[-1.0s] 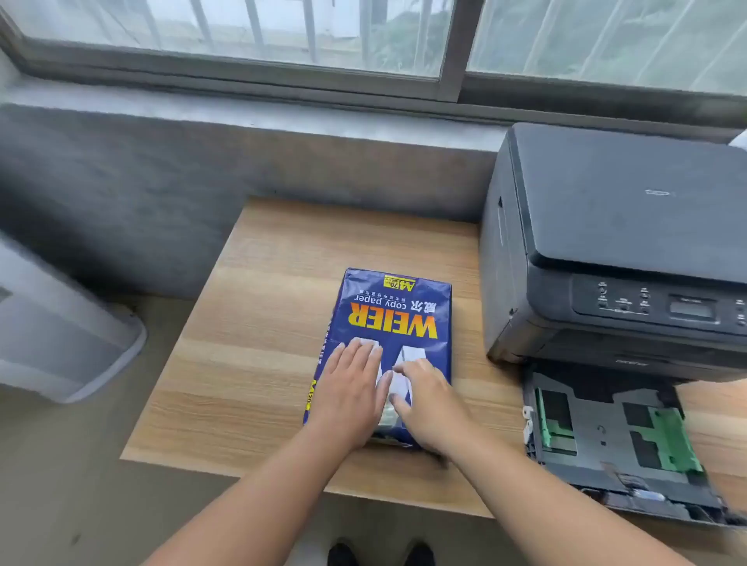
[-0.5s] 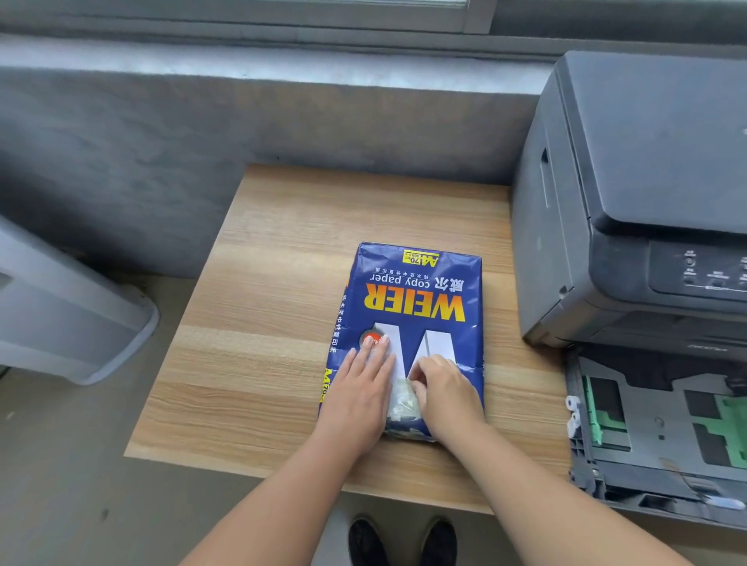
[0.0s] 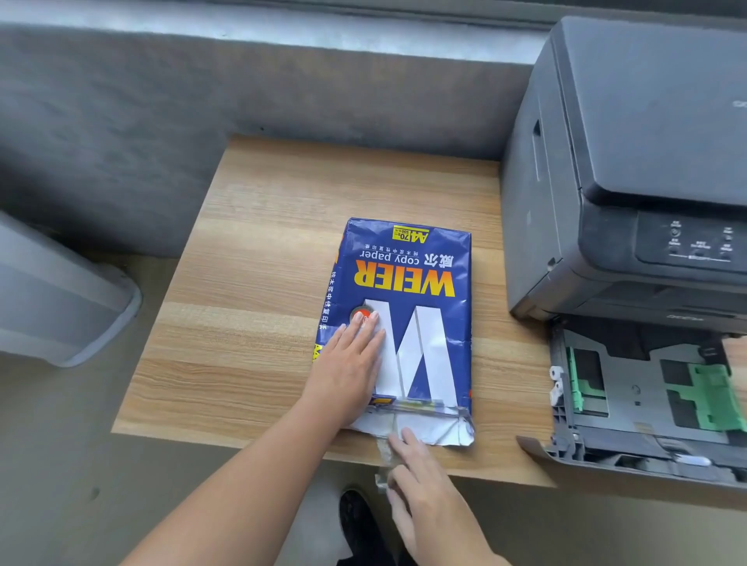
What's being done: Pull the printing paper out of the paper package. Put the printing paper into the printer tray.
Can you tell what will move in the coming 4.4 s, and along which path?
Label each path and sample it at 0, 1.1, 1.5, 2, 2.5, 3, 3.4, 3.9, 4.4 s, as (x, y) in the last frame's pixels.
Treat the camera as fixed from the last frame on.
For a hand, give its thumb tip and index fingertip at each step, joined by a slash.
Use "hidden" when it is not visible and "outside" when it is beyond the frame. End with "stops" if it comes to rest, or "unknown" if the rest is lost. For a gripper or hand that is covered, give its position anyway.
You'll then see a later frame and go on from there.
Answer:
stack of white printing paper: hidden hidden (421, 415) (411, 409) (400, 446) (389, 487) (445, 550) (732, 510) (706, 447)
left hand: (378, 355)/(381, 327) (375, 401)/(367, 352) (368, 402)/(364, 352) (365, 393)/(361, 352) (353, 402)/(329, 366) (319, 465)/(332, 438) (352, 546)/(332, 488) (657, 460)/(600, 409) (658, 419)/(615, 380)
right hand: (386, 500)/(392, 497) (452, 416)/(451, 403) (442, 410)/(452, 407) (429, 418)/(439, 406) (448, 428)/(447, 418) (453, 477)/(446, 449) outside/(524, 493) outside outside

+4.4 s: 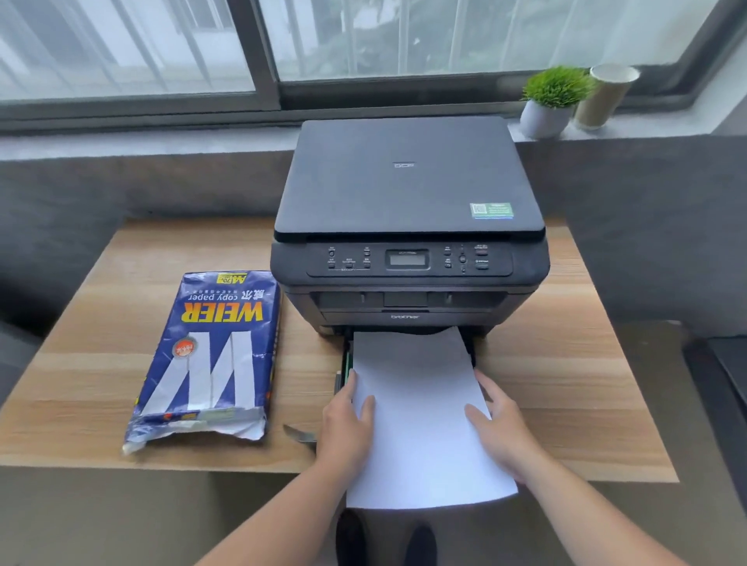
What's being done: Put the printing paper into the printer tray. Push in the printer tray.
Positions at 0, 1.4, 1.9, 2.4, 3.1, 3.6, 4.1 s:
stack of white printing paper: (423, 418) (403, 366) (407, 369) (408, 370) (405, 368) (403, 332) hidden
black printer paper tray: (413, 394) (413, 394) (413, 394) (413, 394) (413, 394) (409, 347) (406, 329)
left hand: (370, 396)/(351, 371) (361, 390)/(352, 370) (355, 383)/(357, 364) (344, 394)/(355, 368) (381, 483)/(378, 468) (378, 396)/(372, 363) (379, 366)/(369, 329)
right hand: (469, 407)/(469, 369) (457, 356)/(466, 343) (472, 382)/(466, 384) (470, 381)/(467, 383) (431, 469)/(429, 469) (425, 403)/(426, 373) (419, 366)/(418, 335)

